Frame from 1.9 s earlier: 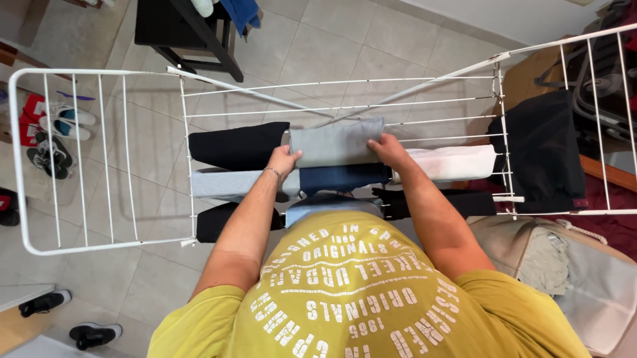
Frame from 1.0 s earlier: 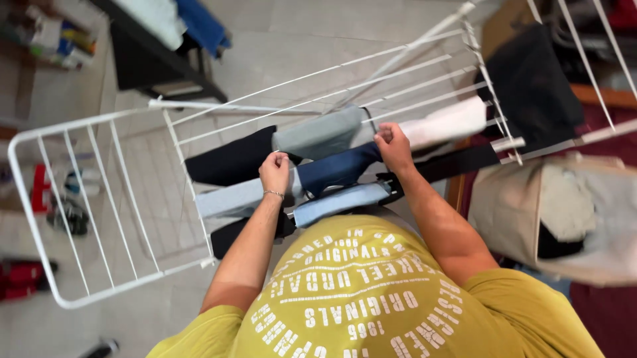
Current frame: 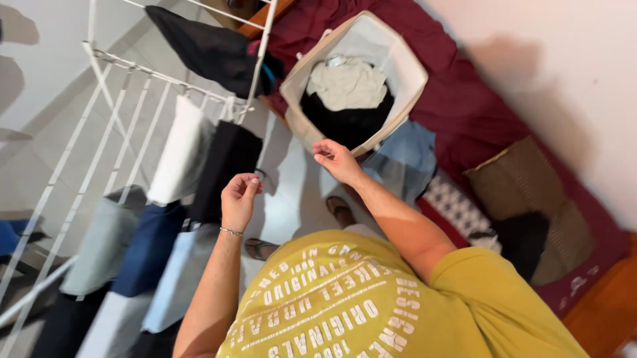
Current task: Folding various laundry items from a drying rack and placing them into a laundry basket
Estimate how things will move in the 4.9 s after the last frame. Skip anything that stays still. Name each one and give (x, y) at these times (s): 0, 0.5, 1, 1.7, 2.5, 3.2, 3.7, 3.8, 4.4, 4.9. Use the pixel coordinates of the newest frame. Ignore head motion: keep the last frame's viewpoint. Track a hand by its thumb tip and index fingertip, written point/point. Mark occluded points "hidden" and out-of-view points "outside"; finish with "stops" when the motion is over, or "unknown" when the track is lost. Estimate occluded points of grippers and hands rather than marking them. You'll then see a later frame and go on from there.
cream T-shirt: (347, 84) (347, 84) (379, 51) (358, 134) (300, 198) (290, 288) (288, 300) (287, 301) (257, 317) (272, 285)
left hand: (256, 181)/(258, 177) (354, 150)/(354, 144) (359, 138)/(358, 131) (347, 154)/(337, 135) (297, 255)/(285, 251) (263, 257)/(272, 243) (247, 269)/(263, 270) (246, 268)/(264, 270) outside (292, 242)/(271, 252)
right hand: (316, 156)/(313, 146) (371, 111)/(377, 101) (372, 63)/(376, 60) (378, 123)/(344, 135) (304, 187)/(292, 170) (339, 238)/(262, 226) (278, 248)/(267, 235) (281, 252)/(269, 241) (288, 210)/(269, 202) (265, 240)/(253, 245)

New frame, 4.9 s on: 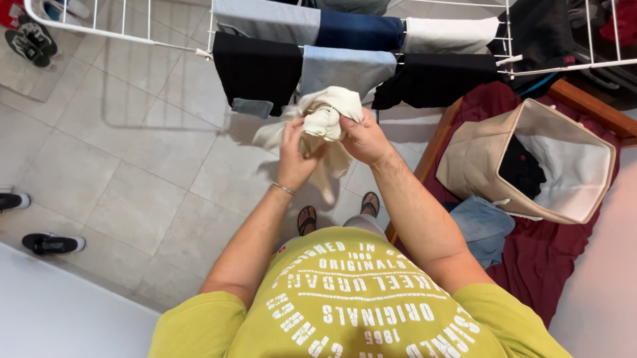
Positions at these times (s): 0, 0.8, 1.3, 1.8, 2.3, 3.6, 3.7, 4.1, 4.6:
cream T-shirt: (323, 124) (361, 113) (316, 126) (314, 139) (340, 134) (313, 142) (314, 135) (316, 137) (315, 143)
left hand: (329, 146)/(315, 128) (293, 133)/(300, 136) (322, 140)/(322, 123) (297, 126)/(302, 129) (277, 144)/(281, 138) (296, 117)/(300, 105) (291, 108)/(301, 108) (308, 130)/(310, 120) (296, 123)/(306, 105)
right hand: (338, 115)/(330, 104) (436, 78)/(429, 62) (317, 147)/(320, 142) (328, 132)/(321, 138) (417, 96)/(409, 91) (328, 144)/(324, 134) (334, 130)/(326, 117) (341, 118)/(336, 110) (336, 125)/(339, 96)

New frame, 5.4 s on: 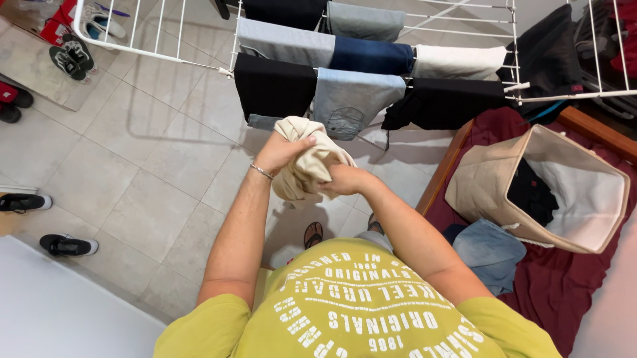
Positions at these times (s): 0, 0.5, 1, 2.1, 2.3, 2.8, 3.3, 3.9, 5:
cream T-shirt: (309, 162) (323, 160) (311, 173) (321, 162) (320, 163) (318, 159) (321, 162) (335, 171) (315, 130)
left hand: (321, 141)/(315, 124) (313, 177)/(318, 176) (310, 168)/(320, 171) (317, 163)/(324, 156) (323, 167)/(321, 162) (310, 148)/(315, 163) (320, 186)/(305, 197) (320, 145)/(347, 150) (256, 111)/(252, 114)
right hand: (314, 189)/(330, 185) (339, 137)/(321, 132) (315, 186)/(307, 171) (330, 182)/(329, 129) (335, 156)/(337, 153) (321, 181)/(321, 145) (362, 119)/(360, 125) (333, 152)/(325, 142) (382, 129)/(396, 99)

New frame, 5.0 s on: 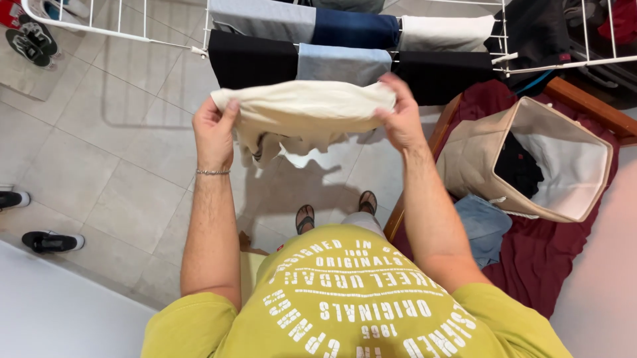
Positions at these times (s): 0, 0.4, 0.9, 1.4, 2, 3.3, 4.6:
cream T-shirt: (304, 114) (293, 111) (320, 106) (350, 117) (314, 135) (319, 144) (335, 127)
left hand: (240, 97)/(236, 100) (238, 77)/(239, 63) (309, 152)/(302, 153) (284, 145)/(286, 152) (298, 120)/(300, 112) (308, 129)/(309, 129) (228, 159)/(225, 157)
right hand: (372, 110)/(385, 78) (354, 103)/(348, 118) (352, 68)/(330, 64) (448, 65)/(423, 42) (313, 158)/(312, 114) (317, 137)/(314, 121) (433, 70)/(431, 61)

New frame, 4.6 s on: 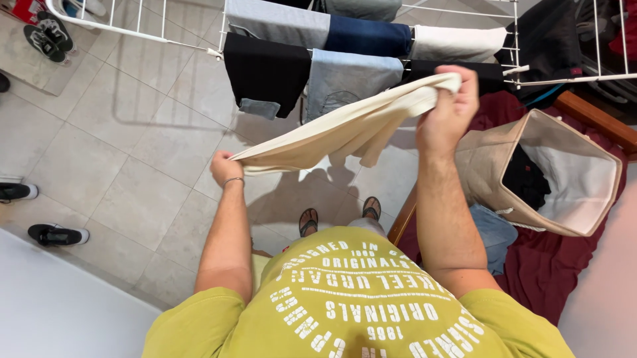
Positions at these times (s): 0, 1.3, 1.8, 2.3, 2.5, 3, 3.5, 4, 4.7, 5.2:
cream T-shirt: (343, 131) (327, 136) (329, 143) (330, 147) (333, 137) (351, 142) (342, 165) (332, 166) (331, 151) (337, 146)
left hand: (236, 159)/(233, 157) (199, 137)/(204, 129) (220, 137)/(211, 136) (217, 139)/(219, 133) (226, 143)/(220, 124) (280, 141)/(292, 135) (344, 145)/(347, 143) (334, 143)/(337, 140) (336, 133)/(337, 128) (336, 126)/(338, 121)
right hand: (443, 78)/(442, 69) (458, 112)/(461, 105) (449, 119)/(451, 109) (464, 117)/(464, 113) (463, 116)/(475, 118) (429, 113)/(443, 100) (345, 134)/(347, 123) (337, 147)/(341, 130) (342, 146)/(351, 133) (342, 138)/(345, 128)

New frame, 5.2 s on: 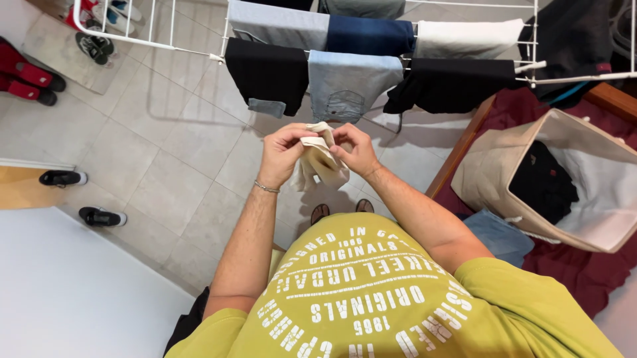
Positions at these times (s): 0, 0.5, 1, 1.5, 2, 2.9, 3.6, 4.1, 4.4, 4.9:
cream T-shirt: (320, 157) (322, 150) (327, 143) (331, 142) (324, 151) (321, 141) (334, 125) (340, 129) (334, 137) (342, 137)
left hand: (313, 140)/(315, 135) (320, 136)/(321, 129) (310, 129)/(312, 125) (314, 140)/(314, 135) (315, 142)/(315, 137) (302, 136)/(302, 132) (291, 144)/(285, 139) (300, 148)/(294, 143) (285, 141)/(280, 136) (284, 141)/(279, 136)
right hand: (328, 146)/(332, 135) (328, 140)/(331, 135) (344, 134)/(343, 134) (349, 128)/(353, 119) (342, 142)/(344, 146) (352, 135)/(351, 134) (392, 101)/(395, 98) (398, 108)/(388, 106) (393, 129)/(395, 131) (409, 121)/(417, 121)

